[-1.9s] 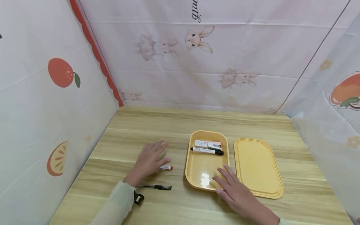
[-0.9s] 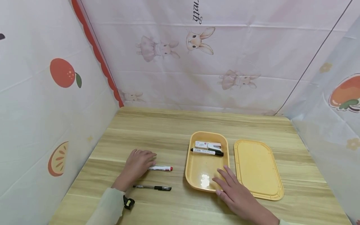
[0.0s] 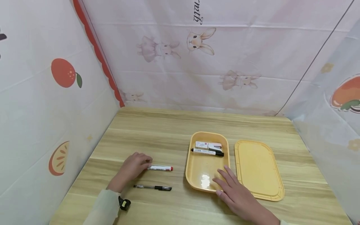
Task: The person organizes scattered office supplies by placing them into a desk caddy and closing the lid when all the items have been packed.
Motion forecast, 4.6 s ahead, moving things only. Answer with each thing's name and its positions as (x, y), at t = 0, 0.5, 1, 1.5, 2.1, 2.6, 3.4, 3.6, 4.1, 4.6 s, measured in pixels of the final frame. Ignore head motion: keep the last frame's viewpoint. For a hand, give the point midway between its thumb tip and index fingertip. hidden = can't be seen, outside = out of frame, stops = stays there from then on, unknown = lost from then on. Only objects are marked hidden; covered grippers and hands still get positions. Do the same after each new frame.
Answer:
red-capped white marker: (156, 168) (156, 168) (156, 168) (157, 167) (159, 160) (171, 154) (186, 150) (191, 149) (200, 149) (205, 151)
left hand: (150, 163) (147, 167) (141, 168) (142, 168) (144, 163) (156, 158) (172, 150) (176, 149) (184, 149) (190, 150)

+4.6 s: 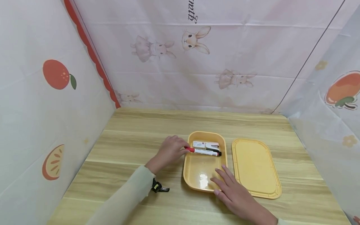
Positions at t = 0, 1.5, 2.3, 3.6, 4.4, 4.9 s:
red-capped white marker: (202, 151) (205, 156) (207, 175) stops
left hand: (187, 150) (192, 155) (189, 153) (192, 152) (178, 157) (172, 164)

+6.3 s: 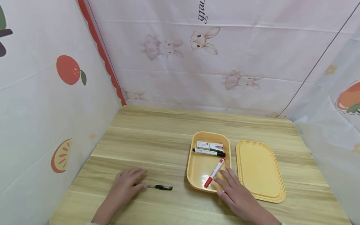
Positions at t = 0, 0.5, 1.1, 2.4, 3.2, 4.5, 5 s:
thin black gel pen: (154, 187) (154, 187) (154, 187) (158, 169) (187, 155) (207, 154) (208, 155)
left hand: (145, 178) (139, 182) (140, 186) (143, 174) (171, 158) (195, 154) (196, 154)

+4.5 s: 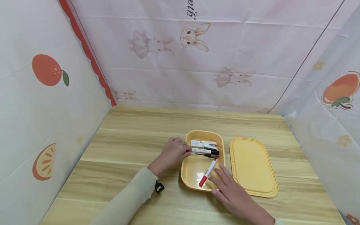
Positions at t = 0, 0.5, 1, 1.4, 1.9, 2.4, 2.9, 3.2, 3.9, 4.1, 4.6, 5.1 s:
left hand: (189, 153) (190, 153) (189, 153) (190, 153) (196, 151) (208, 153) (220, 153) (231, 160) (245, 170) (247, 172) (243, 176) (242, 177)
right hand: (207, 184) (207, 184) (208, 184) (208, 183) (208, 182) (213, 176) (231, 155) (241, 145) (251, 139) stops

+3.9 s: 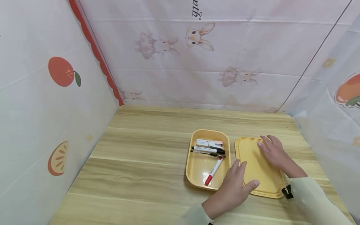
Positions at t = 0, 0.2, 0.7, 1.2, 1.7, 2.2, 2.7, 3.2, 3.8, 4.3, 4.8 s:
yellow plastic lid: (259, 167) (259, 167) (259, 167) (259, 167) (261, 172) (263, 172) (265, 172) (269, 174) (272, 176) (256, 170) (235, 164)
left hand: (249, 170) (252, 172) (248, 176) (247, 177) (244, 173) (243, 173) (243, 174) (247, 177) (250, 182) (233, 176) (209, 171)
right hand: (257, 139) (258, 139) (257, 140) (257, 140) (261, 141) (268, 144) (274, 151) (278, 150) (279, 150) (265, 145) (247, 138)

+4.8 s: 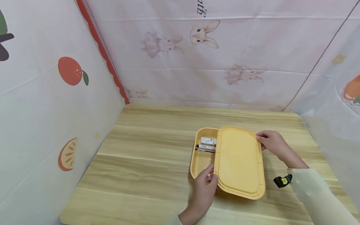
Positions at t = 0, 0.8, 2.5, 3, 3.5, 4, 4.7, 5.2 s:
yellow plastic lid: (239, 162) (219, 157) (237, 161) (226, 159) (222, 153) (217, 147) (215, 155) (214, 155)
left hand: (214, 169) (194, 167) (206, 172) (208, 174) (206, 172) (191, 171) stops
right hand: (252, 136) (233, 131) unknown

